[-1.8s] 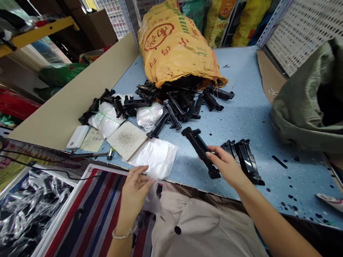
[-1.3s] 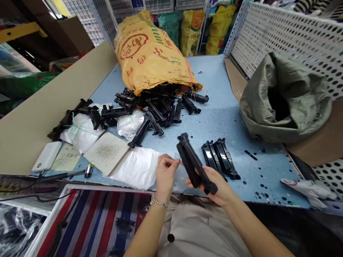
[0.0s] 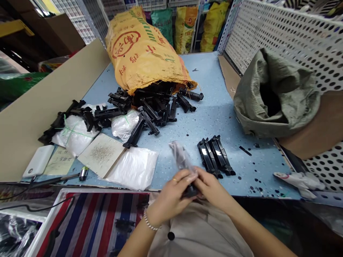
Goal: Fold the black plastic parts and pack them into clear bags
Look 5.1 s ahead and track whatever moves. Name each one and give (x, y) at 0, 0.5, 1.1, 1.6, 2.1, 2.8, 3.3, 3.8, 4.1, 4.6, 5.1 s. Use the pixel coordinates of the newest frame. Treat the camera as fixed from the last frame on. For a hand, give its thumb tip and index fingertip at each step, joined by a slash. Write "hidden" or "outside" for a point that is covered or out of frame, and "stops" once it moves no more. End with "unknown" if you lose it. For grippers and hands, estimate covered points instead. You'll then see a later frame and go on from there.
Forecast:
black folding plastic part: (186, 175) (130, 226) hidden hidden hidden hidden hidden hidden hidden hidden hidden
black folding plastic part: (209, 158) (202, 165) (184, 166) (175, 159) (174, 159) (152, 151) (160, 159) (155, 176) (156, 183) (123, 222) hidden
black folding plastic part: (222, 155) (222, 155) (222, 155) (222, 155) (222, 155) (222, 155) (222, 155) (222, 155) (222, 155) (222, 155) (210, 160)
clear plastic bag: (181, 158) (125, 223) hidden hidden hidden hidden hidden hidden hidden hidden hidden
clear plastic bag: hidden hidden (140, 166) (141, 168) (141, 168) (146, 177) (144, 170) (143, 173) (149, 177) (122, 208) hidden
left hand: (190, 198)/(198, 179) (143, 232)/(146, 227) (140, 173)/(142, 173) (137, 167)/(136, 171) (143, 169)/(140, 175) (150, 169)/(143, 173) (132, 174)/(139, 161) (138, 185)/(139, 163) (137, 187)/(139, 166) (126, 252)/(137, 226) unknown
right hand: (190, 179)/(184, 177) (201, 154)/(195, 157) (196, 162)/(191, 161) (179, 167)/(175, 163) (176, 168)/(173, 169) (154, 160)/(152, 163) (160, 170)/(156, 172) (160, 184)/(155, 191) (162, 184)/(155, 194) (184, 180)/(173, 173) (218, 157)/(213, 154)

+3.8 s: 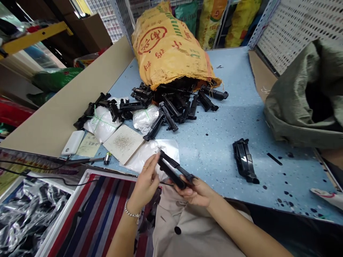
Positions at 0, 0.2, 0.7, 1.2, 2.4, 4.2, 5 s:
black folding plastic part: (175, 170) (176, 176) (145, 206) hidden hidden hidden hidden
black folding plastic part: (245, 161) (245, 161) (245, 161) (234, 163) (174, 144) hidden hidden
black folding plastic part: (168, 116) (168, 116) (168, 116) (168, 116) (168, 116) (176, 126) (204, 155)
clear plastic bag: (163, 166) (169, 170) (143, 194) hidden hidden hidden hidden
left hand: (158, 175)/(160, 155) (157, 177)/(161, 158) (145, 233)/(156, 213) unknown
right hand: (179, 178)/(173, 184) (182, 179)/(173, 187) (206, 178)/(194, 170) (242, 162)/(236, 158) (177, 148)/(175, 153) (181, 131)/(181, 134) (210, 141)/(210, 155)

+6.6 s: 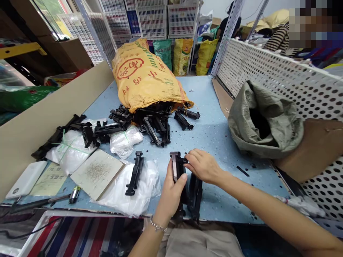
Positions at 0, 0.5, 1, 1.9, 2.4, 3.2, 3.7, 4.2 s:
black folding plastic part: (178, 180) (180, 195) (169, 209) (182, 186) (190, 193) stops
black folding plastic part: (183, 121) (183, 121) (183, 121) (182, 121) (186, 140) (177, 187) (165, 173) (185, 190)
left hand: (183, 174)/(174, 158) (186, 189)/(175, 165) (179, 188)/(185, 179) (178, 178)/(177, 173) (180, 156)/(175, 147) (178, 168)/(177, 161) (165, 162)/(165, 159) (171, 172)/(168, 163)
right hand: (186, 165)/(187, 162) (186, 176)/(193, 182) (186, 187)/(190, 187) (182, 134)/(181, 137) (193, 142)/(190, 140) (180, 161)/(182, 161) (178, 168)/(182, 173) (193, 124)/(193, 126)

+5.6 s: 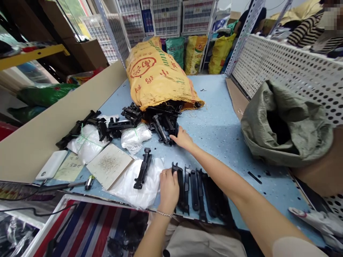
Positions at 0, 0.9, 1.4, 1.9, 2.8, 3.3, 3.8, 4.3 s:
black folding plastic part: (143, 168) (143, 168) (143, 168) (143, 168) (127, 162) (134, 172) stops
black folding plastic part: (222, 200) (222, 200) (222, 200) (222, 173) stops
black folding plastic part: (181, 188) (184, 176) stops
black folding plastic part: (174, 131) (175, 176) (173, 182) (177, 178) (183, 181) (182, 175) (162, 170) (159, 174)
clear plastic bag: hidden hidden hidden hidden hidden (150, 176) (148, 185) (150, 185)
left hand: (173, 173)/(174, 170) (178, 165)/(180, 163) (174, 175)/(168, 167) (175, 171)/(176, 168) (129, 176)/(126, 165) (158, 178)/(158, 183) (147, 180)/(146, 184) (143, 189)/(149, 174)
right hand: (174, 134)/(178, 131) (187, 163)/(186, 171) (192, 201)/(189, 198) (215, 174)/(214, 160) (188, 199)/(187, 182) (186, 188)/(183, 185) (166, 177)/(165, 180) (164, 182)/(162, 183)

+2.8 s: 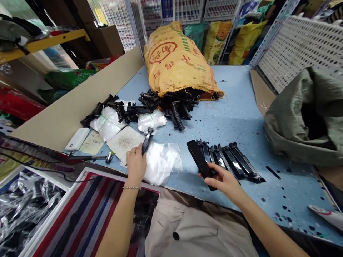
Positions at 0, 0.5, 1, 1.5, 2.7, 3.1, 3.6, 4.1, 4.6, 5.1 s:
black folding plastic part: (146, 141) (155, 149) stops
black folding plastic part: (206, 153) (206, 153) (206, 153) (206, 153) (199, 159) (197, 162) (177, 155) (184, 154) (180, 158) (184, 156)
black folding plastic part: (201, 163) (201, 158) (181, 151) (179, 153) (140, 216) hidden hidden hidden hidden hidden
clear plastic bag: hidden (165, 158) (164, 165) (166, 165) (136, 219) hidden hidden hidden hidden hidden
clear plastic bag: hidden hidden hidden hidden hidden (168, 160) (166, 168) (166, 164) (170, 169) (171, 166)
left hand: (146, 155)/(144, 145) (173, 161)/(173, 166) (163, 161)/(162, 164) (159, 168)/(165, 156) (145, 216)/(150, 213) (178, 167)/(177, 167) (170, 164)/(168, 167) (167, 165)/(164, 166) (173, 163)/(167, 157) (174, 166)/(168, 156)
right hand: (204, 180)/(202, 167) (203, 170)/(199, 168) (183, 158)/(181, 162) (182, 162)/(179, 164) (203, 165)/(207, 164) (205, 168)/(204, 164) (181, 164)/(179, 164) (185, 164)/(185, 165) (182, 166)/(180, 167) (184, 165)/(180, 164)

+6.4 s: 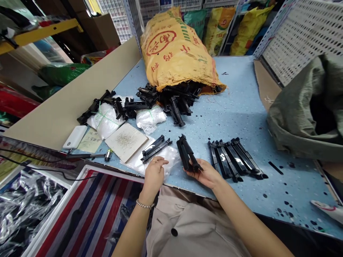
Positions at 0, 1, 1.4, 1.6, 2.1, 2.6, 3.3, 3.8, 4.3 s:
black folding plastic part: (220, 161) (220, 161) (219, 159) (214, 163) (197, 167) (187, 161) (188, 162) (188, 160) (185, 159)
black folding plastic part: (188, 154) (188, 162) (147, 219) (142, 211) hidden hidden hidden hidden hidden
clear plastic bag: (170, 160) (184, 160) (146, 205) (137, 212) hidden hidden hidden hidden hidden
left hand: (162, 169)/(168, 164) (185, 189)/(197, 170) (153, 233)/(163, 223) (147, 216)/(153, 213) (157, 164)/(158, 166) (158, 163)/(154, 167) (156, 166)/(157, 165) (161, 163)/(162, 163) (131, 154)/(125, 147)
right hand: (189, 162)/(190, 163) (191, 172)/(189, 171) (215, 173)/(213, 164) (222, 169)/(222, 160) (204, 172)/(201, 167) (189, 168)/(185, 170) (189, 170)/(188, 172) (189, 168)/(189, 170) (185, 167)/(181, 167)

